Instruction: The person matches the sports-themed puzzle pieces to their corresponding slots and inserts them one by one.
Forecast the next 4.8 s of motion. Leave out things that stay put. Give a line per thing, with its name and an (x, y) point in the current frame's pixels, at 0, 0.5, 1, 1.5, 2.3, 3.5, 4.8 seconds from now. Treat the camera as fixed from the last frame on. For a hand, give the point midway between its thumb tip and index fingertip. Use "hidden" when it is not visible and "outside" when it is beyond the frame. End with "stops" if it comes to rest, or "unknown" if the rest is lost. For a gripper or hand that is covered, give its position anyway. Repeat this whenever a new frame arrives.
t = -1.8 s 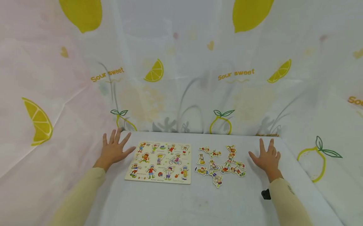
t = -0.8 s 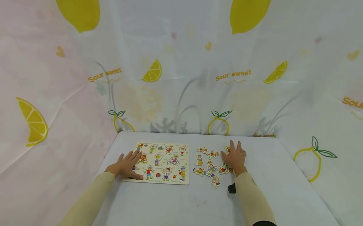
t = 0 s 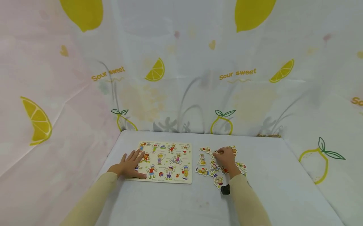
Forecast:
soccer player puzzle piece: (216, 153) (217, 153) (214, 146) (195, 146) (177, 149) (171, 149) (171, 148)
right hand: (213, 154) (215, 154) (212, 148) (193, 144) (173, 148) (167, 148) (169, 144)

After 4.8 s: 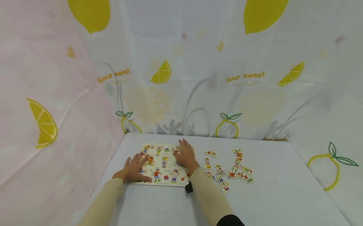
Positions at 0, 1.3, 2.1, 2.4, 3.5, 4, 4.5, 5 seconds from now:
red-skirted girl puzzle piece: (210, 153) (210, 153) (210, 153) (210, 153) (211, 151) (203, 149) (198, 150) (190, 151)
right hand: (174, 146) (194, 144) (212, 146) (212, 148) (208, 151) (200, 150) (196, 149) (187, 150)

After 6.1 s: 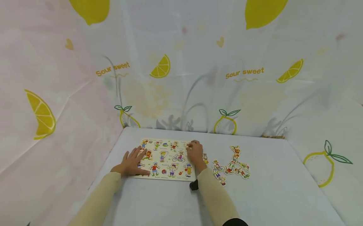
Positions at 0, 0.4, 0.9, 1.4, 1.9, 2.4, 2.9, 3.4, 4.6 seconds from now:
right hand: (184, 147) (183, 147) (185, 137) (195, 136) (210, 138) (223, 142) (232, 151) (233, 150) (239, 147)

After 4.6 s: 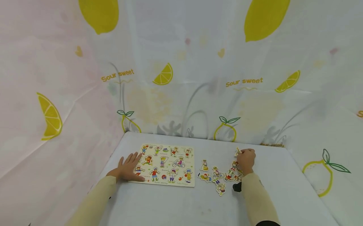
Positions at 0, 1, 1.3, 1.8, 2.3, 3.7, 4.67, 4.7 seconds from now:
orange runner puzzle piece: (238, 153) (200, 147) (187, 149) (164, 153) (151, 159) stops
right hand: (238, 154) (198, 146) (185, 148) (161, 152) (149, 159) (144, 160) (154, 149) (155, 148)

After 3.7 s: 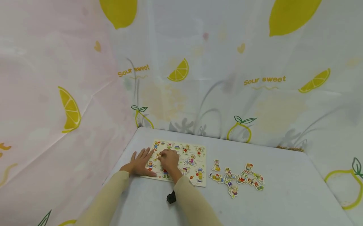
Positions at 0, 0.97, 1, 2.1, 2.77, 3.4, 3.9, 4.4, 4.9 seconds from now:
ball player puzzle piece: (248, 168) (248, 168) (248, 168) (248, 168) (249, 168) (249, 168) (249, 167) (249, 165) (241, 158)
right hand: (155, 157) (166, 146) (167, 145) (218, 145) (241, 156) (246, 168) (246, 167) (248, 164) (239, 157)

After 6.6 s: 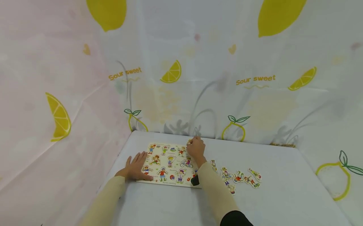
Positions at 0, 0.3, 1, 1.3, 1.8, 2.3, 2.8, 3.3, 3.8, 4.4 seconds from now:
ball player puzzle piece: (189, 144) (172, 147) (159, 148) (153, 149) stops
right hand: (185, 144) (168, 147) (152, 151) (148, 150) (147, 150) (152, 150) (185, 145) (212, 148) (223, 151) (234, 160)

